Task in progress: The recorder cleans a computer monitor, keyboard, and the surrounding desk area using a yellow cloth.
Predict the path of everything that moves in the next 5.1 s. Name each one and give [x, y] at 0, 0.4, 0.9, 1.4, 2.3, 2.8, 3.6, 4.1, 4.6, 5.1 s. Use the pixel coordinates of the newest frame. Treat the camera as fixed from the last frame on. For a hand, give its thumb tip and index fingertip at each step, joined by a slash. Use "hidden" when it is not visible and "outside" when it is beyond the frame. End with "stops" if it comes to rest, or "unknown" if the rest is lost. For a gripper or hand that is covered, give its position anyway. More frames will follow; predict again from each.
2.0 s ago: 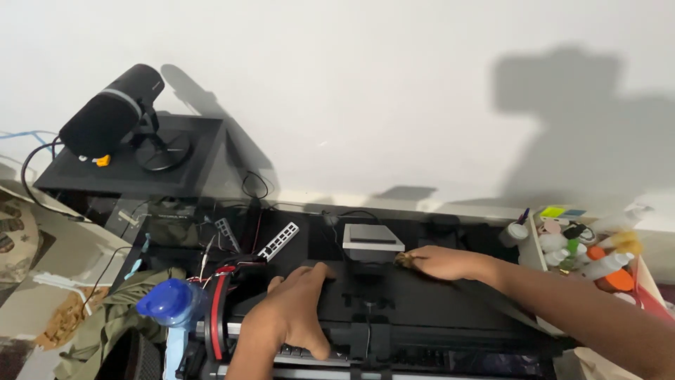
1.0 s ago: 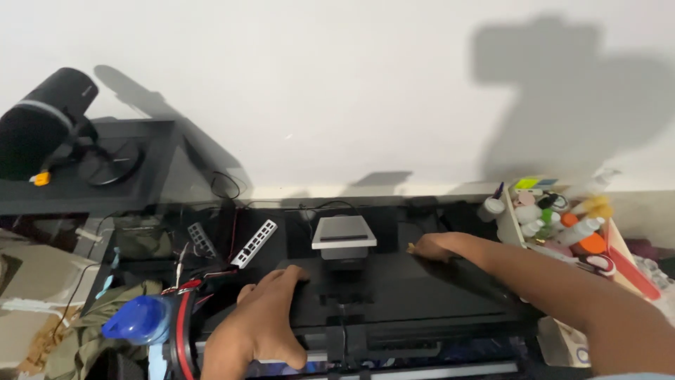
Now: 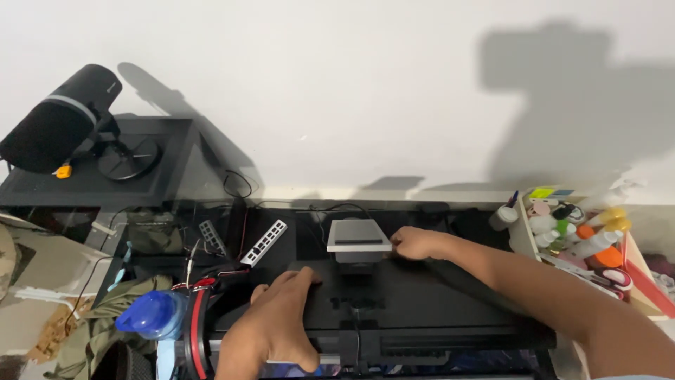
yellow cloth: [395, 244] [386, 260] [380, 283] [352, 280] [347, 296] [390, 312] [468, 323] [462, 314] [384, 276] [385, 270]
black computer monitor: [371, 309] [374, 311] [368, 314] [362, 321] [360, 324] [362, 326] [368, 324] [370, 322] [368, 323] [368, 318]
right hand: [398, 251]/[392, 250] [389, 258]/[377, 250] [393, 307]/[369, 283] [369, 289]/[360, 282] [368, 318]/[337, 294] [420, 343]/[379, 308] [482, 373]/[458, 309] [472, 347]/[454, 296] [388, 288]/[378, 277] [393, 278]/[386, 275]

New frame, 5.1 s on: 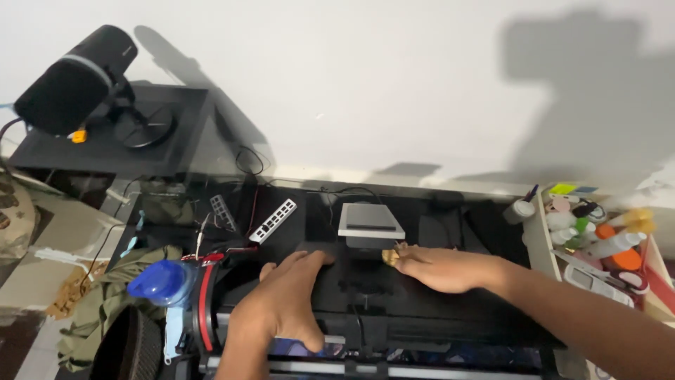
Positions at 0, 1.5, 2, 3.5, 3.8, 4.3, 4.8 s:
yellow cloth: [393, 255] hidden hidden [408, 250] [451, 253] hidden hidden
right hand: [402, 264]/[394, 260] [393, 248]/[392, 244] [375, 217]/[367, 224] [408, 253]/[403, 255] [454, 253]/[455, 265] [425, 239]/[419, 247] [410, 242]/[403, 241]

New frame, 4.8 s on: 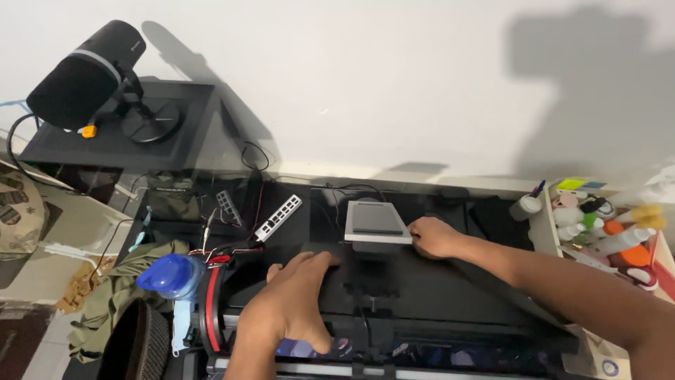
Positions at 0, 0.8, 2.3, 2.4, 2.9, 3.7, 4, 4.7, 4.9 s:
yellow cloth: hidden [350, 323] [327, 264] [281, 243] [311, 278] [309, 269] [291, 274] [312, 281] [346, 282]
black computer monitor: [382, 301] [380, 300] [366, 299] [367, 298] [366, 301] [367, 299] [369, 297] [372, 302] [372, 305]
left hand: [320, 345]/[331, 265] [315, 333]/[326, 258] [318, 284]/[317, 255] [259, 251]/[274, 221] [303, 302]/[307, 288] [292, 297]/[292, 279] [286, 282]/[281, 279] [348, 334]/[349, 283] [360, 334]/[361, 290]
right hand: [413, 241]/[406, 240] [357, 285]/[353, 275] [443, 339]/[396, 260] [444, 339]/[396, 262] [441, 340]/[394, 263] [440, 334]/[395, 259] [440, 335]/[396, 259] [439, 341]/[394, 264] [438, 342]/[394, 264]

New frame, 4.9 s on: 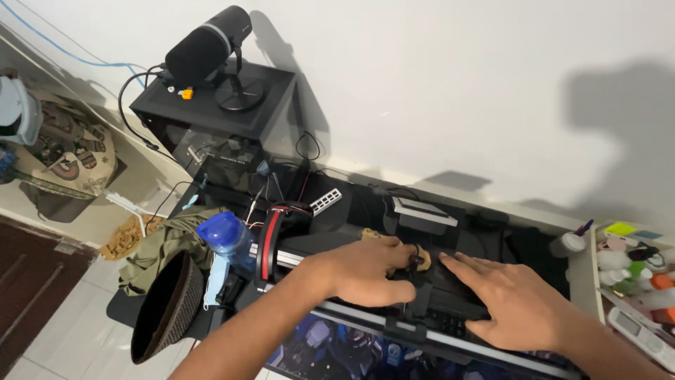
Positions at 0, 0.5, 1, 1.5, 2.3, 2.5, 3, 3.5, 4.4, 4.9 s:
yellow cloth: [399, 250] [360, 246] [366, 259] [394, 239] hidden hidden hidden [388, 246] [371, 235] [372, 240]
black computer monitor: [416, 281] [412, 278] [416, 279] [410, 281] [412, 272] [408, 269] [413, 281] [409, 284] [400, 286] [410, 292]
left hand: [409, 291]/[409, 263] [359, 330]/[380, 253] [402, 348]/[387, 273] [386, 253]/[395, 240] [382, 238]/[381, 239] [377, 243]/[380, 243] [368, 245]/[372, 244] [378, 246]/[386, 250] [363, 243]/[374, 237] [369, 240]/[355, 250]
right hand: [474, 324]/[441, 248] [477, 323]/[441, 247] [477, 322]/[451, 249] [473, 324]/[446, 252] [469, 330]/[447, 255] [466, 328]/[445, 252] [477, 300]/[443, 256] [472, 298]/[443, 259] [461, 313]/[440, 276] [471, 316]/[443, 275]

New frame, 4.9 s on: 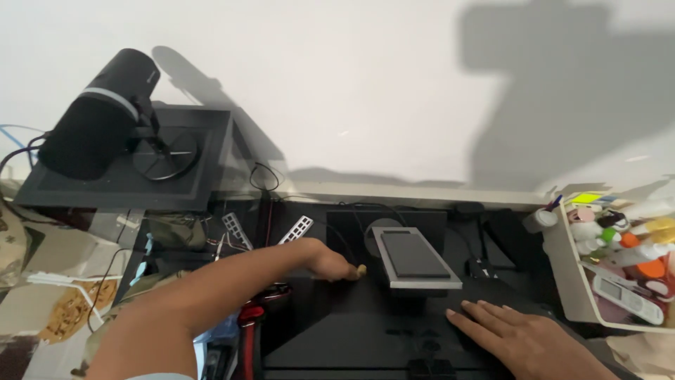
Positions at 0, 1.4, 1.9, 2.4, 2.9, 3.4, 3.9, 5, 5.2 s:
yellow cloth: [361, 271] hidden hidden hidden [315, 280] [312, 284] [374, 293] outside outside
black computer monitor: [422, 336] [426, 339] [427, 344] [430, 344] [433, 346] [435, 343] [427, 349] [438, 333] [430, 290]
left hand: [359, 275]/[344, 285] [353, 275]/[346, 285] [384, 276]/[389, 274] [370, 279]/[378, 278] [301, 282]/[303, 280] [298, 288]/[297, 288] [373, 295]/[373, 288] outside outside
right hand: [494, 351]/[453, 308] [492, 353]/[455, 311] [490, 360]/[458, 316] [493, 362]/[459, 319] [505, 371]/[458, 318] [509, 375]/[465, 321] outside/[456, 327] [515, 356]/[455, 284] [502, 318]/[452, 263]

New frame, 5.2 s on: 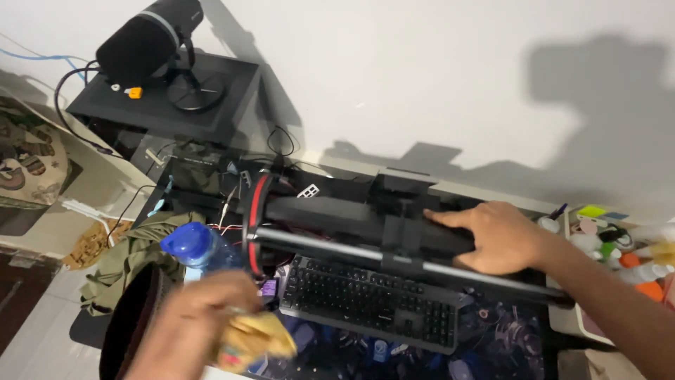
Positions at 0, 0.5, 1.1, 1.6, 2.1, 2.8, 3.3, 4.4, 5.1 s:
yellow cloth: [254, 338] [376, 285] [384, 277] [383, 278] [370, 278] [357, 266] [351, 274] hidden [257, 150]
black computer monitor: [403, 234] [402, 211] [408, 199] [406, 197] [405, 192] [403, 188] [397, 196] [394, 202] [397, 203]
left hand: [224, 318]/[240, 318] [375, 261]/[377, 265] [379, 257]/[357, 255] [379, 261]/[358, 258] [366, 260]/[359, 249] [355, 246]/[357, 233] [350, 252]/[354, 240] [266, 149]/[269, 130] [262, 153]/[262, 128]
right hand: [458, 262]/[427, 216] [449, 225]/[423, 187] [454, 200]/[426, 167] [460, 186]/[439, 169] [465, 169]/[461, 158] [424, 178]/[409, 144] [416, 190]/[406, 140] [544, 197]/[554, 179] [546, 198]/[561, 183]

